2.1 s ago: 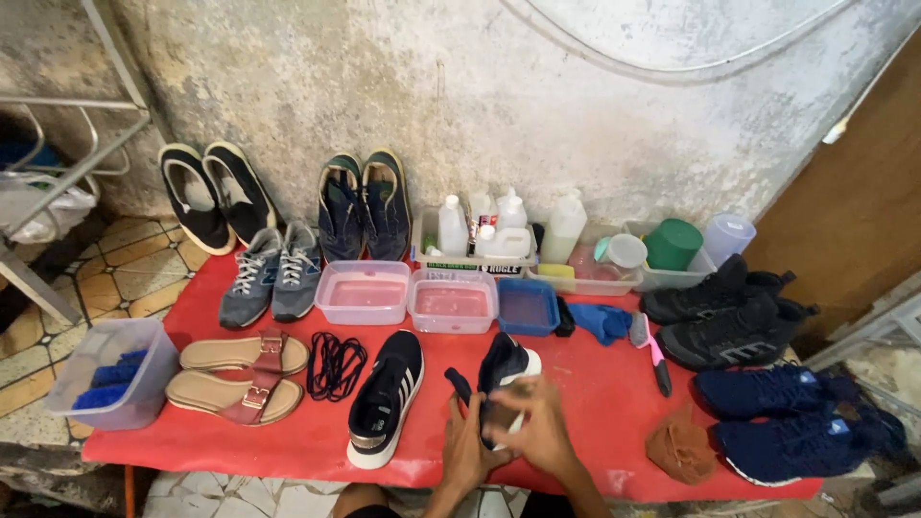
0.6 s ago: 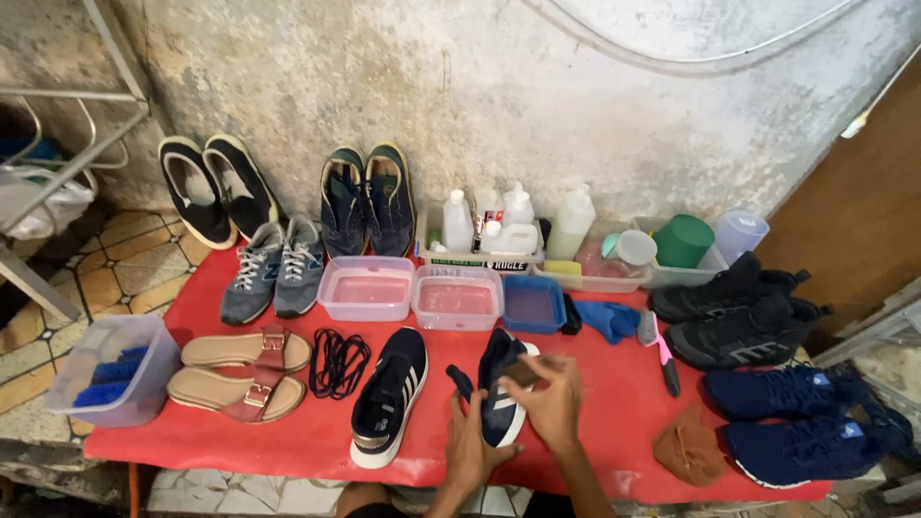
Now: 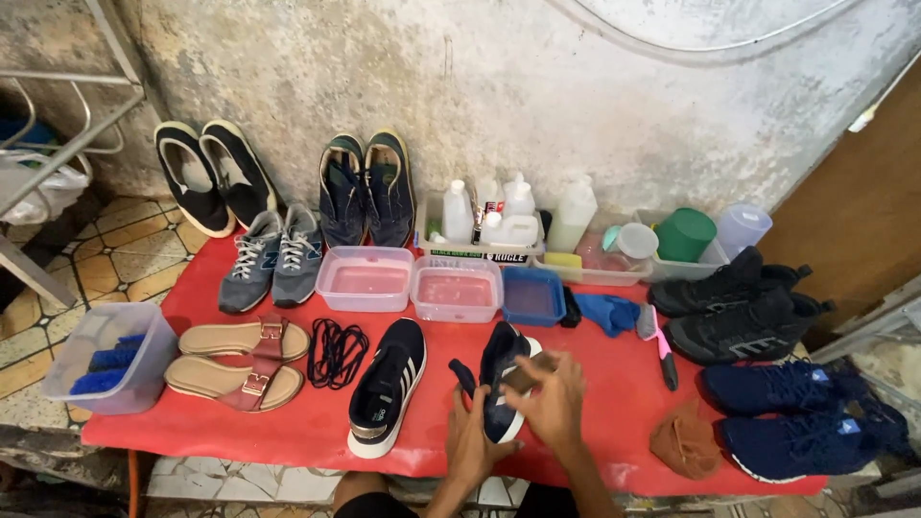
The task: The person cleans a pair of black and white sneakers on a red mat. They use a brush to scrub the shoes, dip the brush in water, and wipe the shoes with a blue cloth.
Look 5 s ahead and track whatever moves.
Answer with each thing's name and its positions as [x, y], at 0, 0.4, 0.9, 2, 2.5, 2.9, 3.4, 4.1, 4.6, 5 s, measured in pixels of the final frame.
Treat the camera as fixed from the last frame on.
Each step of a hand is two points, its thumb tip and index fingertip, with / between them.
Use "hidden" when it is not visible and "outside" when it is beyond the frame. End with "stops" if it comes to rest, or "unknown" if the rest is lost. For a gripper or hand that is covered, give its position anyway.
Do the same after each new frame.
wooden shoe brush: [528, 374] [505, 403] [517, 396] [523, 378] [529, 372] [518, 377] [513, 402] [547, 376] [538, 389] [529, 389]
right hand: [503, 390]/[517, 359] [487, 430]/[489, 388] [497, 413]/[508, 381] [503, 390]/[525, 369] [506, 382]/[533, 363] [497, 387]/[518, 367] [496, 418]/[510, 388] [523, 397]/[544, 366] [523, 409]/[534, 375] [512, 407]/[525, 379]

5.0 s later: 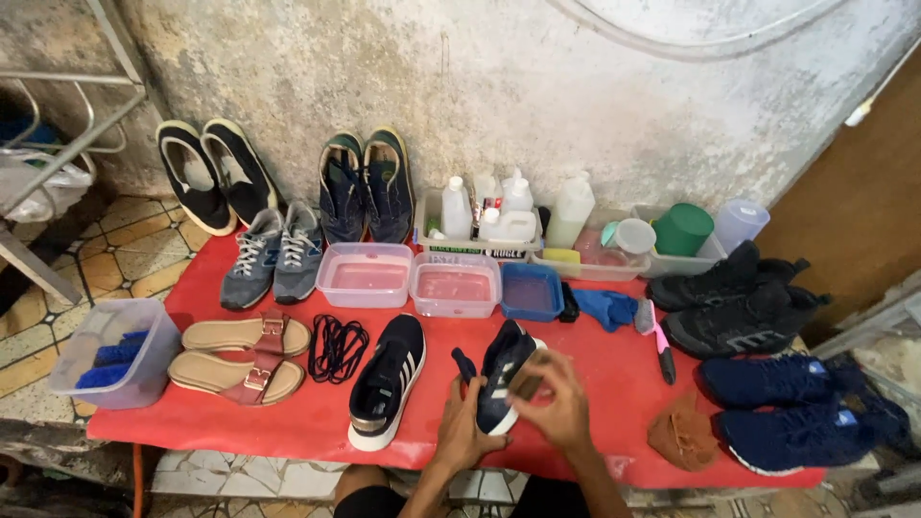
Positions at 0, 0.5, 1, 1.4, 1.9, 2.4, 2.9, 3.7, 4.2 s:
wooden shoe brush: [527, 383] [528, 375] [517, 384] [519, 381] [529, 375] [529, 374] [520, 384] [505, 411] [522, 391]
right hand: [509, 401]/[523, 373] [508, 398]/[524, 368] [501, 409]/[512, 377] [499, 406]/[512, 375] [510, 394]/[527, 368] [508, 383]/[531, 366] [500, 397]/[521, 371] [488, 435]/[500, 403] [503, 405]/[515, 379]

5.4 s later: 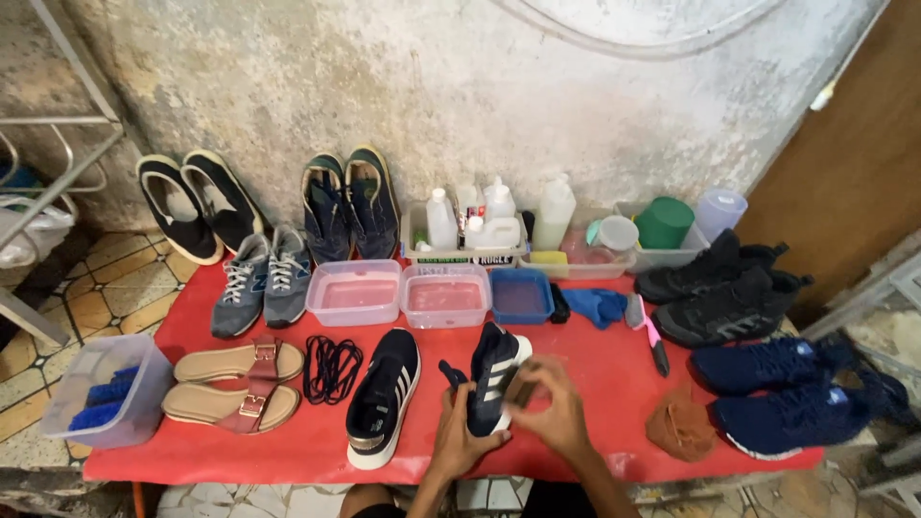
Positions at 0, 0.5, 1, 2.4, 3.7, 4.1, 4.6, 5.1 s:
wooden shoe brush: [521, 388] [522, 376] [502, 390] [502, 406] [526, 375] [503, 393] [500, 385] [535, 393]
right hand: [506, 406]/[519, 381] [504, 401]/[522, 371] [494, 422]/[498, 386] [488, 426]/[501, 396] [514, 397]/[522, 365] [495, 420]/[495, 383] [486, 409]/[495, 378] [521, 417]/[540, 372]

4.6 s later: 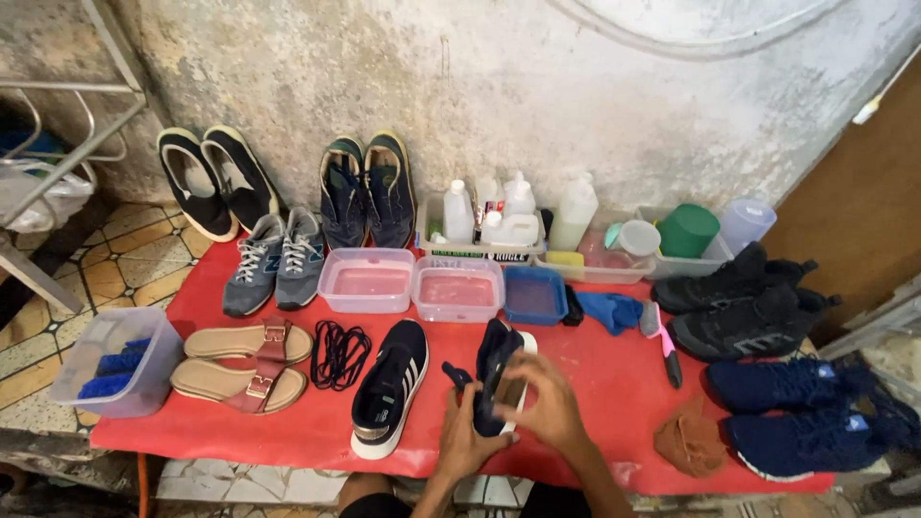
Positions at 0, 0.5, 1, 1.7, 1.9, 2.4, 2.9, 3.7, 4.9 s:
wooden shoe brush: [509, 387] [546, 398] [588, 416] stops
blue cloth: [610, 311] [610, 311] [610, 311] [598, 305] [597, 298] [566, 326] [518, 354] [506, 416] [501, 358]
left hand: [517, 436]/[485, 389] [522, 446]/[494, 396] [504, 450]/[485, 397] [505, 450]/[484, 397] [504, 450]/[484, 396] [507, 441]/[482, 390] [504, 436]/[480, 382] [502, 451]/[485, 395] [505, 435]/[478, 387]
right hand: [494, 410]/[505, 379] [529, 421]/[551, 377] [566, 418]/[599, 395] [602, 317]/[620, 298] [596, 307]/[611, 311] [563, 335]/[577, 319] [530, 385]/[505, 353] [512, 448]/[483, 420] [521, 390]/[500, 359]

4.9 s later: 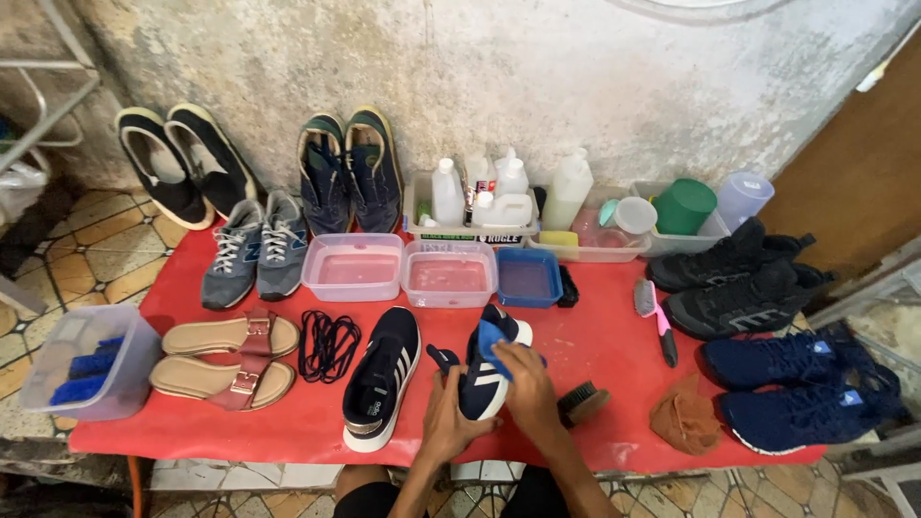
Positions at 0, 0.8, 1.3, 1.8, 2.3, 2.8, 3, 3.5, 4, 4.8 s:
black sneaker with white stripes: [488, 370] [498, 362] [489, 371] [501, 355] [490, 368] [491, 369] [487, 369] [493, 352] stops
blue cloth: [495, 345] [505, 407] [507, 343] [505, 370] [516, 386] [512, 334] [500, 342] [487, 378] [502, 378] [497, 358]
right hand: [516, 376]/[493, 345] [516, 404]/[513, 382] [521, 358]/[514, 325] [505, 392]/[489, 368] [524, 378]/[528, 367] [519, 343]/[514, 323] [513, 367]/[491, 333] [497, 408]/[470, 384] [506, 373]/[511, 356] [502, 386]/[477, 358]

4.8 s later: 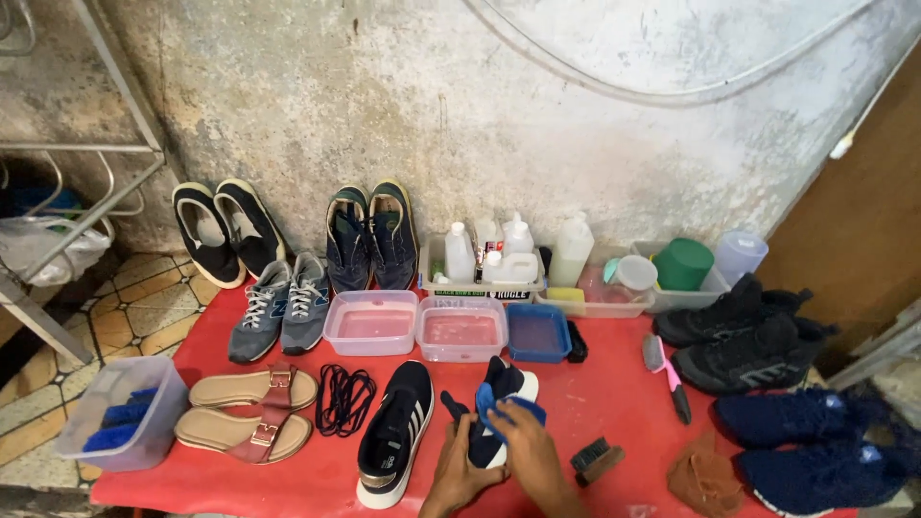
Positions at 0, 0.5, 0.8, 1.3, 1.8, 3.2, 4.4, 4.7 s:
black sneaker with white stripes: [501, 403] [510, 408] [510, 412] [514, 424] [512, 417] [484, 445] [512, 462] [501, 491]
wooden shoe brush: [596, 460] [596, 460] [596, 460] [596, 460] [596, 460] [590, 474] [588, 488] [593, 495]
blue cloth: [507, 410] [501, 449] [525, 462] [621, 337] stops
left hand: [510, 470]/[484, 424] [507, 476]/[486, 428] [518, 481]/[488, 424] [514, 490]/[491, 430] [520, 480]/[491, 427] [541, 438]/[537, 435] [498, 454]/[507, 433] [508, 452]/[510, 438]
right hand: [513, 440]/[487, 410] [489, 482]/[480, 463] [537, 453]/[533, 440] [638, 344]/[632, 333] [590, 408]/[595, 380] [571, 493]/[600, 461] [581, 508]/[603, 472] [588, 508]/[605, 479]

